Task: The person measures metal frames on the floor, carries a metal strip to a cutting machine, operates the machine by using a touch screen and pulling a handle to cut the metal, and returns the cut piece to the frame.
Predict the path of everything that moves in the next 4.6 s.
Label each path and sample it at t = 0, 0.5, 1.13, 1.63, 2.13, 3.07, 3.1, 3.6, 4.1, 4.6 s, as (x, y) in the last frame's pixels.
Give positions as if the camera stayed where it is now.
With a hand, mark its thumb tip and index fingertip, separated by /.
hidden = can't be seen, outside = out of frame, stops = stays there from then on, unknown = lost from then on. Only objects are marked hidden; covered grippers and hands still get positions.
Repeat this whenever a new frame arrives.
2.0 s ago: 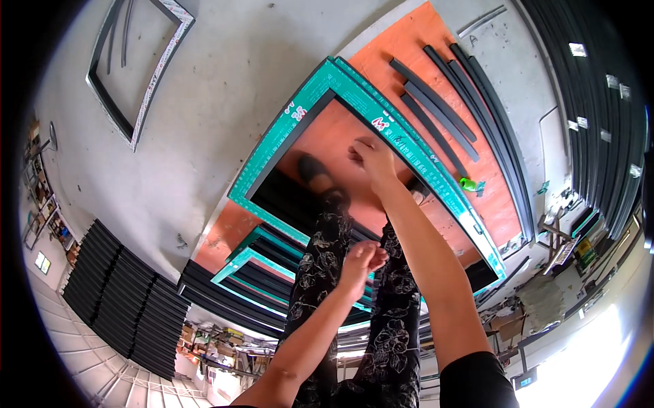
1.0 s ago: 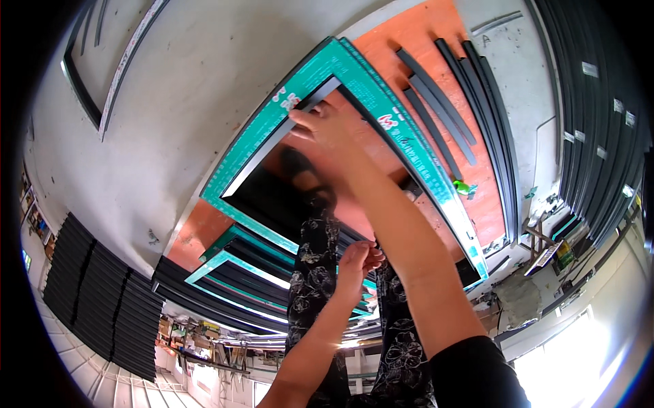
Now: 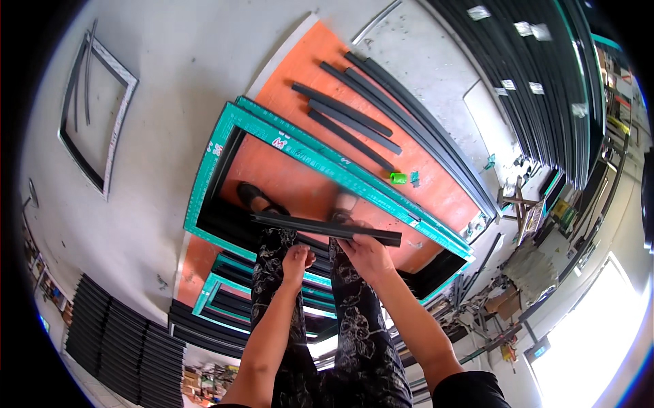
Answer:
short black metal strip: (327, 228) (344, 281) (361, 305) (373, 312) (445, 303) (489, 307) (491, 304) (498, 275) (469, 259) (470, 217)
left hand: (303, 247)/(307, 248) (330, 340)/(330, 326) (309, 307)/(296, 275) (427, 320)/(418, 303) (502, 365)/(512, 362) (511, 345)/(512, 336) (511, 344)/(512, 335) (491, 337)/(489, 333) (438, 333)/(431, 334) (460, 321)/(452, 316)
right hand: (356, 237)/(355, 224) (389, 300)/(389, 297) (397, 353)/(390, 350) (394, 362)/(391, 358) (452, 363)/(454, 360) (514, 337)/(512, 334) (516, 336)/(513, 333) (519, 311)/(517, 310) (499, 305)/(499, 302) (496, 314)/(498, 307)

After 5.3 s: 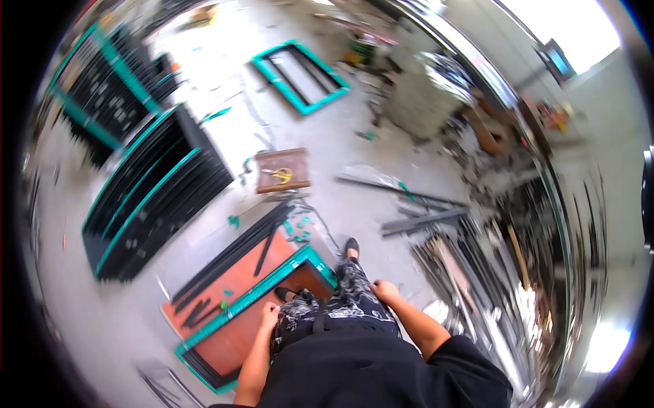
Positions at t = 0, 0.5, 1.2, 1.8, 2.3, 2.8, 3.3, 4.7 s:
left hand: (278, 307)/(276, 307) (329, 258)/(318, 264) (433, 190)/(418, 186) (467, 131)/(457, 125) (499, 136)/(491, 134) (503, 120)/(495, 121) (498, 112)/(490, 113) (500, 114)/(492, 115)
right hand: (369, 287)/(374, 288) (404, 271)/(402, 272) (412, 281)/(410, 282) (488, 167)/(487, 169) (525, 134)/(523, 136) (562, 79)/(566, 76) (563, 79)/(566, 77) (558, 72)/(562, 67)

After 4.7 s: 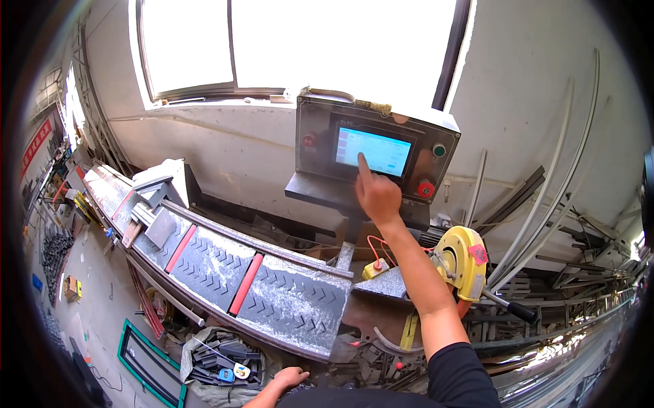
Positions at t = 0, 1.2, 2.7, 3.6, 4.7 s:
left hand: (309, 374)/(302, 375) (308, 373)/(301, 376) outside (262, 403)/outside (264, 397)/(276, 406)
right hand: (364, 178)/(363, 153) (367, 179)/(366, 159) (358, 185)/(355, 173) (360, 185)/(358, 167) (359, 191)/(353, 178)

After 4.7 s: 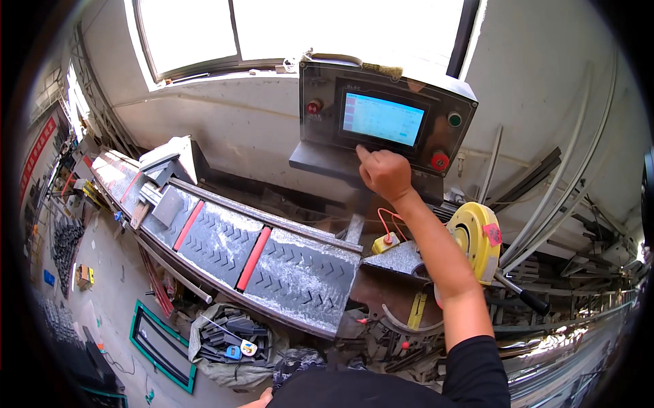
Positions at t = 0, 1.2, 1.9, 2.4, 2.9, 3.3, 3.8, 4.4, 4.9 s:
left hand: (269, 376)/(281, 385) (279, 384)/(291, 390) (283, 384)/(296, 391) (279, 384)/(291, 390) (266, 381)/(277, 387) (263, 381)/(274, 387) (266, 383)/(278, 389) (270, 388)/(284, 392) unknown
right hand: (368, 162)/(360, 147) (401, 161)/(398, 150) stops

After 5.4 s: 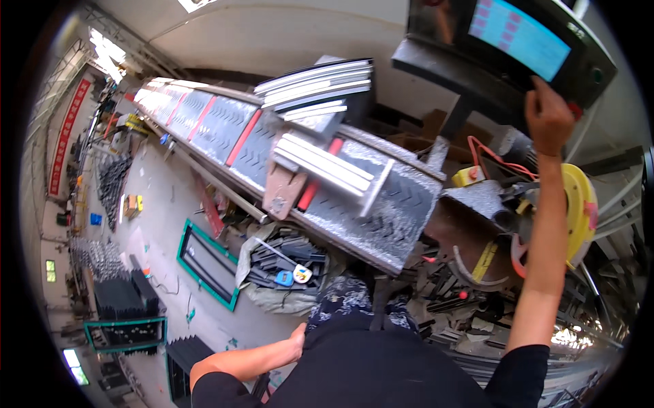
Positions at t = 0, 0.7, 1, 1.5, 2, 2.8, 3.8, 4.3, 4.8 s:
long dark metal strip: hidden hidden (365, 341) (365, 341) (365, 341) (365, 341) (375, 336) (380, 336) (397, 364)
left hand: (307, 322)/(324, 329) (289, 300)/(295, 312) (288, 291)/(290, 303) (296, 302)/(291, 307) (340, 290)/(338, 279) (351, 304)/(361, 290) (347, 307)/(358, 296) (352, 315)/(357, 305) (412, 371)/(428, 371)
right hand: (534, 88)/(534, 76) (416, 243)/(419, 230) (378, 341)/(379, 341) (344, 375)/(344, 374) (328, 369)/(323, 366) (348, 346)/(346, 345) (377, 336)/(376, 335) (373, 352)/(374, 348) (376, 379)/(368, 378)

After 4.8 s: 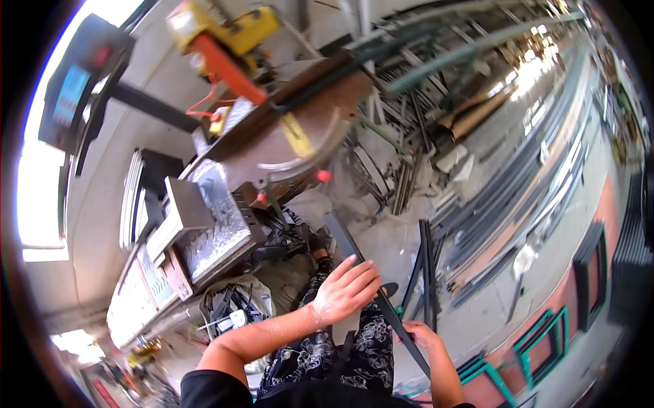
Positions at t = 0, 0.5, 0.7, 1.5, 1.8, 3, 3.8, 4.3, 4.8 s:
long dark metal strip: (380, 298) (359, 252) (352, 187) (318, 108) (320, 110) (266, 104) (237, 117) (238, 107) (241, 108)
left hand: (371, 295)/(379, 279) (279, 276)/(270, 264) (268, 252)/(256, 246) (258, 187)/(245, 188) (255, 175)/(245, 173) (238, 172)/(221, 167) (237, 171)/(225, 167) (237, 164)/(226, 162) (238, 170)/(227, 168)
right hand: (402, 324)/(396, 332) (375, 228)/(393, 229) (364, 190)/(364, 184) (280, 106)/(267, 95) (326, 119)/(322, 109) (361, 26)/(358, 17) (257, 10)/(262, 15) (262, 1)/(268, 5) (254, 7)/(261, 11)

